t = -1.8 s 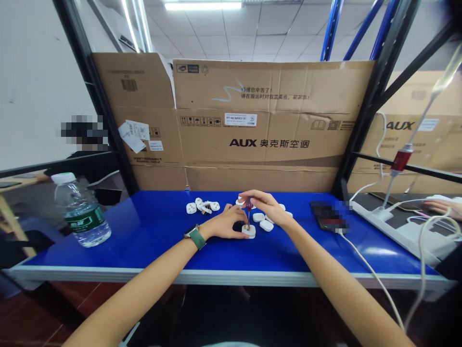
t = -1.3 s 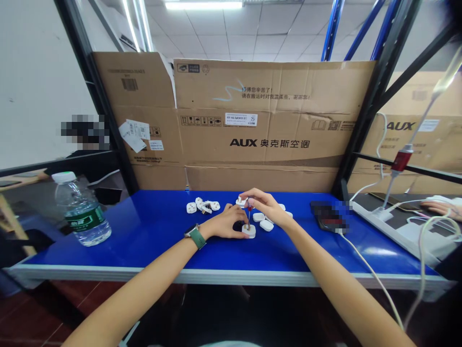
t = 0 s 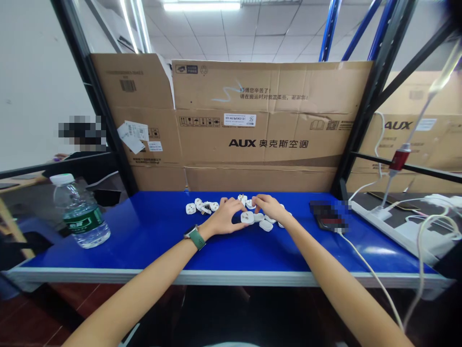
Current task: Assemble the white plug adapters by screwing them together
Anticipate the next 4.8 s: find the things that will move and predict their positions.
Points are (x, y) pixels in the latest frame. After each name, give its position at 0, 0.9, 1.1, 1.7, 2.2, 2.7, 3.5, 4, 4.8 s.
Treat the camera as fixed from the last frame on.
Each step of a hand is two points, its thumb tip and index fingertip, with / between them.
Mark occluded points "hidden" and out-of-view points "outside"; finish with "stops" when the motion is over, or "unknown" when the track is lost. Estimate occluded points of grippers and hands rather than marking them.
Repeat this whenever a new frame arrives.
white three-pin plug body: (248, 218) (246, 209) (245, 209) (245, 204) stops
left hand: (249, 225)/(247, 215) (246, 221)/(245, 206) (247, 218)/(244, 205) (236, 202)/(242, 203) (244, 214)/(246, 199) (247, 211)/(246, 200) (237, 203)/(241, 200) (244, 211)/(242, 205) (246, 223)/(241, 222)
right hand: (253, 199)/(254, 206) (251, 213)/(247, 209) (249, 212)/(247, 207) (248, 204)/(253, 205) (250, 196)/(249, 203) (251, 200)/(249, 208) (249, 208)/(250, 207) (252, 205)/(253, 205) (253, 204)/(253, 203)

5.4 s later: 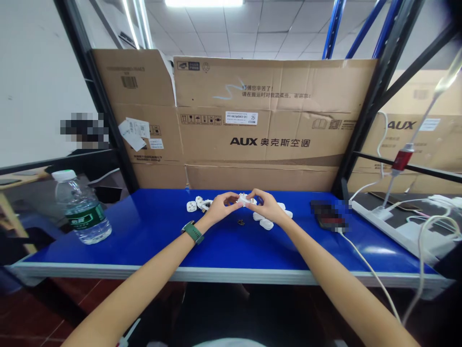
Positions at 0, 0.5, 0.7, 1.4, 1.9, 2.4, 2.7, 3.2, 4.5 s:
white three-pin plug body: hidden (251, 203) (251, 203) (251, 203) (252, 204) (249, 203) (245, 228) stops
white plug cover: (247, 202) (255, 195) (260, 199) (266, 207) hidden hidden hidden hidden hidden
left hand: (244, 204)/(241, 199) (240, 205)/(238, 197) (237, 205)/(235, 203) (220, 207)/(219, 204) (222, 205)/(220, 201) (240, 205)/(239, 202) (244, 213)/(245, 213) (246, 235)/(249, 227) (248, 238)/(249, 227)
right hand: (246, 204)/(248, 202) (254, 198)/(254, 190) (259, 201)/(255, 197) (266, 207)/(267, 202) (254, 206)/(254, 201) (250, 203)/(250, 203) (248, 231)/(247, 226) (254, 198)/(248, 195) (252, 204)/(245, 204)

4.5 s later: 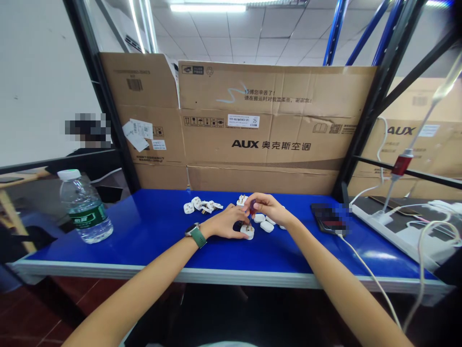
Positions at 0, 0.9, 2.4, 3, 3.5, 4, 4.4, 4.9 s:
small red-handled screwdriver: (251, 211) (250, 211) (252, 209) (252, 210) (254, 208) (254, 202) (262, 199) hidden
left hand: (249, 239)/(250, 228) (250, 240)/(250, 230) (250, 240)/(251, 230) (249, 240)/(251, 230) (250, 239)/(251, 230) (249, 219)/(246, 220) (244, 219)/(243, 222) (242, 216)/(240, 221)
right hand: (254, 206)/(247, 206) (251, 204)/(246, 202) (253, 200)/(244, 192) (251, 201)/(245, 199) (254, 196)/(251, 189) (257, 192)/(257, 189) (262, 190)/(257, 191) (247, 212)/(251, 212)

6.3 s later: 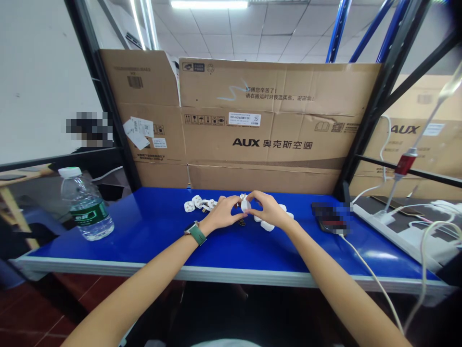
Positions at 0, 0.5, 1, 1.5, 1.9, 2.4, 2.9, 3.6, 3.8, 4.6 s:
small red-handled screwdriver: hidden hidden hidden hidden hidden hidden hidden (265, 192) (261, 193) (250, 209)
white three-pin plug body: (245, 205) (242, 206) (240, 205) (236, 205) (231, 209) (222, 207) hidden hidden hidden hidden
white three-pin plug body: (242, 202) (242, 202) (242, 202) (242, 202) (242, 202) (242, 202) (242, 203) (237, 201) (247, 212) (248, 228)
white plug cover: (247, 206) (246, 207) (251, 199) (249, 210) (251, 217) hidden hidden hidden hidden hidden
left hand: (248, 215)/(244, 205) (246, 214)/(245, 204) (244, 213)/(242, 203) (239, 212)/(237, 203) (233, 213)/(231, 208) (222, 210)/(219, 205) (234, 209)/(246, 200) (237, 203)/(238, 199) (249, 219)/(250, 201) (251, 238)/(253, 227)
right hand: (247, 211)/(248, 203) (246, 212)/(247, 207) (250, 202)/(251, 192) (252, 215)/(244, 210) (256, 221)/(244, 219) (263, 217)/(259, 219) (257, 206)/(254, 207) (265, 185)/(262, 182) (271, 182)/(270, 182) (249, 203)/(249, 203)

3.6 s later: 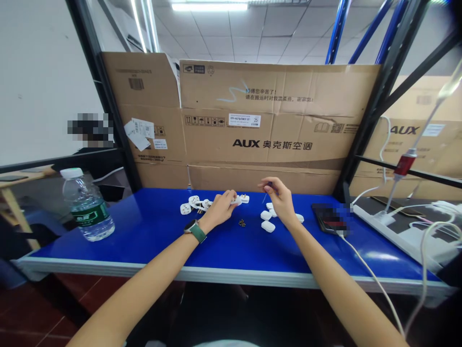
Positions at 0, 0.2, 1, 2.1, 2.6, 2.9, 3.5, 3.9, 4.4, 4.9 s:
small red-handled screwdriver: (265, 193) (261, 194) (250, 210) stops
white three-pin plug body: (237, 201) (246, 213) (248, 228) stops
left hand: (237, 204)/(238, 199) (249, 219)/(250, 202) (251, 239)/(253, 227) stops
right hand: (265, 186)/(262, 182) (271, 182)/(270, 182) (249, 204)/(249, 204) (248, 207)/(247, 198) (250, 206)/(250, 201) (249, 205)/(249, 200) (250, 203)/(247, 200) (248, 205)/(247, 201) (251, 201)/(245, 192) (252, 202)/(244, 192)

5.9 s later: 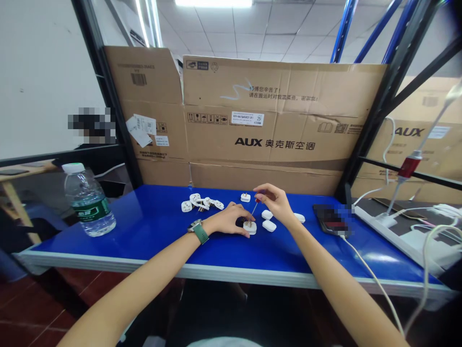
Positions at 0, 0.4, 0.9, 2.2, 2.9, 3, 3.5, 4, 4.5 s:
small red-handled screwdriver: (256, 204) (257, 201) (265, 197) hidden hidden hidden hidden hidden hidden
white three-pin plug body: (250, 227) (249, 228) (249, 228) (249, 228) (250, 211) (251, 208) (247, 206) (245, 205) (240, 207)
left hand: (252, 237)/(255, 223) (249, 216)/(248, 217) (244, 215)/(243, 217) (242, 206)/(240, 210) (246, 204)/(246, 202) (249, 211)/(250, 203) (250, 213)/(248, 202) (249, 213)/(247, 204) (242, 213)/(241, 204)
right hand: (256, 195)/(254, 192) (260, 190)/(260, 188) (265, 188)/(259, 187) (251, 233)/(249, 219) (255, 214)/(250, 207) (254, 212)/(250, 204) (248, 209)/(246, 202) (250, 210)/(250, 205) (253, 203)/(250, 192)

